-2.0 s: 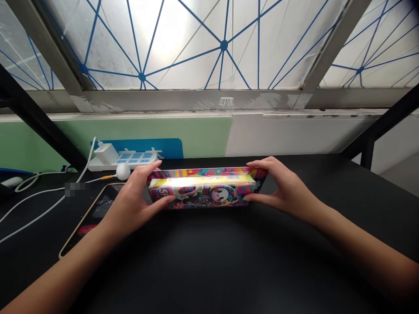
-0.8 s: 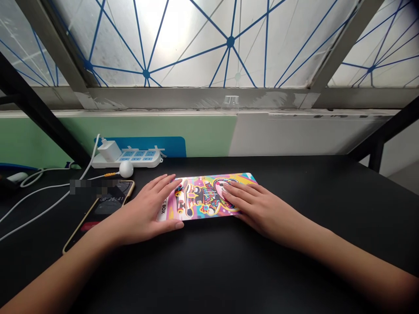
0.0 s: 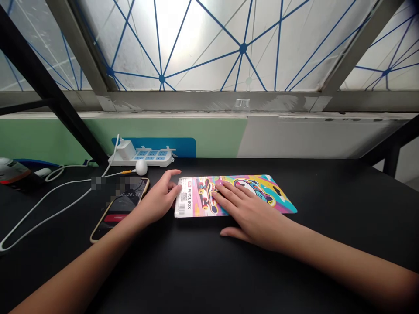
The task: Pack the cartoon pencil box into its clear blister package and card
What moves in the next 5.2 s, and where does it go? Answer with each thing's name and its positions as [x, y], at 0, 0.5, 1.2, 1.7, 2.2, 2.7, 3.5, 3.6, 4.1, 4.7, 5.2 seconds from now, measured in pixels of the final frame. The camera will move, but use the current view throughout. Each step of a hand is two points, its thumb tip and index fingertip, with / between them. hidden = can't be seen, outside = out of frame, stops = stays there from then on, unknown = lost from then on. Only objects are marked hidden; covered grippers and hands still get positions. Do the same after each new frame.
colorful cartoon backing card: [233, 195] [238, 196] [285, 196] [280, 197] [278, 192] [306, 198] [218, 225] [218, 225] [219, 224] [220, 224] [214, 202]
clear plastic blister tray: hidden hidden [210, 193] [209, 189] [203, 187] [199, 180] [208, 187] stops
left hand: [183, 184]/[181, 173] [185, 187]/[185, 176] [170, 179]/[172, 173] [193, 188]/[193, 176] [213, 200]/[204, 179] [201, 191]/[195, 174] [205, 196]/[199, 178] [201, 192]/[197, 178] [195, 190]/[196, 179] stops
right hand: [220, 230]/[211, 194] [201, 228]/[189, 196] [270, 215]/[257, 193] [231, 206]/[219, 188] [248, 198]/[227, 188] [279, 201]/[253, 184] [184, 256]/[174, 235] [183, 256]/[173, 233] [184, 256]/[177, 234] [184, 256]/[178, 235] [213, 188]/[213, 184]

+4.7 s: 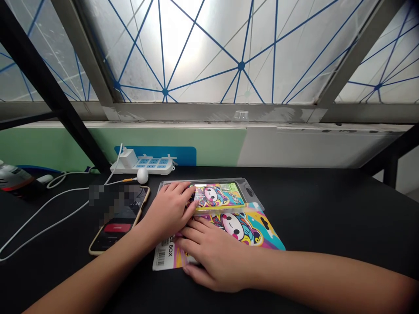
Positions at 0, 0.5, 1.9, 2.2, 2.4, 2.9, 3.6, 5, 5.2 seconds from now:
colorful cartoon backing card: [220, 235] [212, 211] stops
green cartoon pencil box: [206, 196] [205, 196] [211, 203] [220, 253] [220, 250] [229, 255] [226, 247] [222, 245] [221, 246]
left hand: [196, 199]/[197, 188] [196, 199]/[196, 189] [178, 220]/[186, 205] [180, 268]/[187, 245] [180, 272]/[180, 230] [180, 272]/[172, 224] [175, 257]/[173, 228] [178, 264]/[170, 217] [178, 264]/[170, 219]
right hand: [184, 269]/[177, 247] [213, 198]/[213, 194] [254, 209]/[243, 198] [275, 264]/[257, 257] [264, 274]/[252, 249] [271, 245]/[260, 230] [286, 295]/[262, 236] [207, 241]/[210, 228] [210, 232]/[211, 227]

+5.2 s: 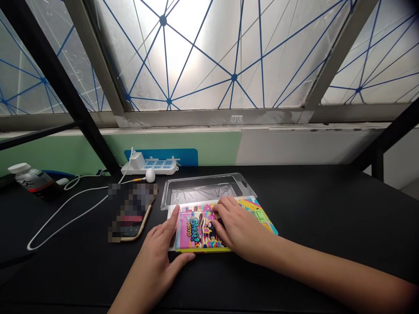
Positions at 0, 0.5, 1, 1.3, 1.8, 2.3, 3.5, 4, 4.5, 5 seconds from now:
colorful cartoon backing card: [213, 204] [213, 204] [213, 204] [213, 204] [213, 204] [213, 204] [213, 204] [216, 220] [246, 237] [253, 248]
green cartoon pencil box: [221, 228] [218, 225] [223, 226] [222, 227] [221, 213] [201, 180] [202, 188] [200, 186] stops
left hand: [186, 246]/[178, 206] [173, 238]/[180, 215] [177, 243]/[177, 214] [171, 246]/[176, 213] [185, 237]/[179, 204] [182, 189]/[176, 174] [192, 202]/[185, 180] [191, 197]/[189, 183] [202, 193]/[194, 176] [203, 196]/[199, 181]
right hand: [212, 218]/[213, 215] [225, 247]/[225, 242] [280, 276]/[252, 206] [266, 236]/[253, 205] [256, 224]/[249, 190] [225, 185]/[222, 168] [223, 191]/[222, 173] [212, 258]/[194, 217] [233, 233]/[228, 217] [234, 214]/[244, 214]

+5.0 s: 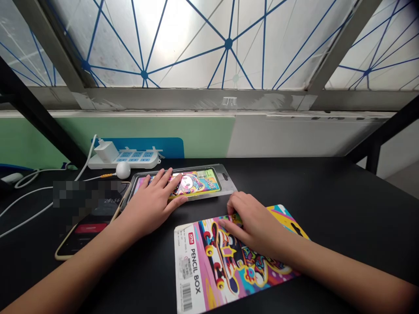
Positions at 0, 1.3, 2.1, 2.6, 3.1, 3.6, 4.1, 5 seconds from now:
colorful cartoon backing card: [241, 257] [275, 213] [285, 216] [284, 220] [283, 214] [264, 214] [210, 214] [219, 212]
clear plastic blister tray: [182, 184] [180, 204] [186, 210] [193, 214] [202, 213] [195, 215] hidden hidden
green cartoon pencil box: [179, 184] [175, 205] [182, 210] [189, 215] [194, 213] [194, 213] hidden hidden
left hand: [185, 196]/[182, 177] [186, 203]/[187, 192] [197, 211]/[197, 198] [205, 214]/[206, 205] [161, 167]/[170, 172] [147, 164]/[165, 170] [159, 186]/[161, 172] [169, 185]/[169, 175]
right hand: [221, 218]/[232, 218] [240, 191]/[244, 193] [240, 186]/[246, 194] [236, 189]/[242, 198] [247, 201]/[250, 197] [217, 200]/[219, 188] [164, 200]/[175, 181] [239, 186]/[243, 194]

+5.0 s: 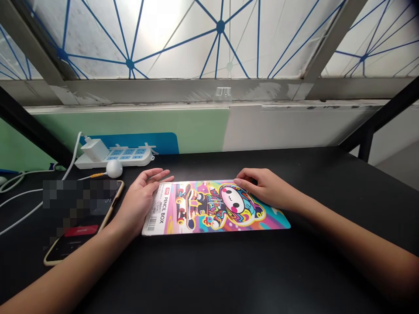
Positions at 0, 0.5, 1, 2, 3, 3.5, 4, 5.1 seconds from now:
colorful cartoon backing card: [215, 207] [211, 203] [194, 201] [201, 174] [200, 192] [204, 195] [213, 200] [229, 198]
clear plastic blister tray: hidden hidden [194, 189] [202, 196] hidden hidden hidden hidden
green cartoon pencil box: hidden hidden [194, 191] [201, 197] hidden hidden hidden hidden
left hand: [163, 182]/[162, 172] [157, 166]/[166, 171] [121, 176]/[153, 179] [186, 211]/[196, 182] [185, 210]/[177, 203] [187, 222]/[185, 181] [187, 228]/[189, 182] [189, 230]/[189, 181]
right hand: [234, 180]/[239, 187] [235, 185]/[249, 178] [237, 199]/[245, 199] [231, 203]/[230, 169] [228, 204]/[220, 192] [234, 205]/[218, 193] [219, 235]/[207, 196] [218, 232]/[207, 192]

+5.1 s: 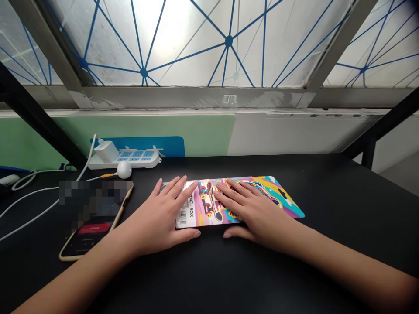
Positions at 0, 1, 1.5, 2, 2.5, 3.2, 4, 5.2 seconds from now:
colorful cartoon backing card: [237, 201] [257, 194] [284, 197] [327, 214] [199, 236] [199, 233] stops
clear plastic blister tray: hidden [189, 200] [200, 199] [193, 186] [203, 186] [202, 185] [196, 185] [196, 185]
green cartoon pencil box: hidden [193, 199] [195, 203] [187, 193] [187, 193] [187, 193] [192, 188] [202, 308]
left hand: [198, 231]/[197, 183] [203, 225]/[203, 191] [191, 210]/[196, 189] [175, 193]/[185, 180] [183, 191]/[191, 181] [186, 194]/[191, 181] [186, 194]/[191, 180] [163, 262]/[159, 235]
right hand: [226, 233]/[215, 194] [220, 224]/[209, 193] [261, 203]/[238, 190] [285, 205]/[254, 190] [157, 272]/[161, 230] [158, 257]/[163, 228] [210, 188]/[213, 175] [249, 249]/[238, 244]

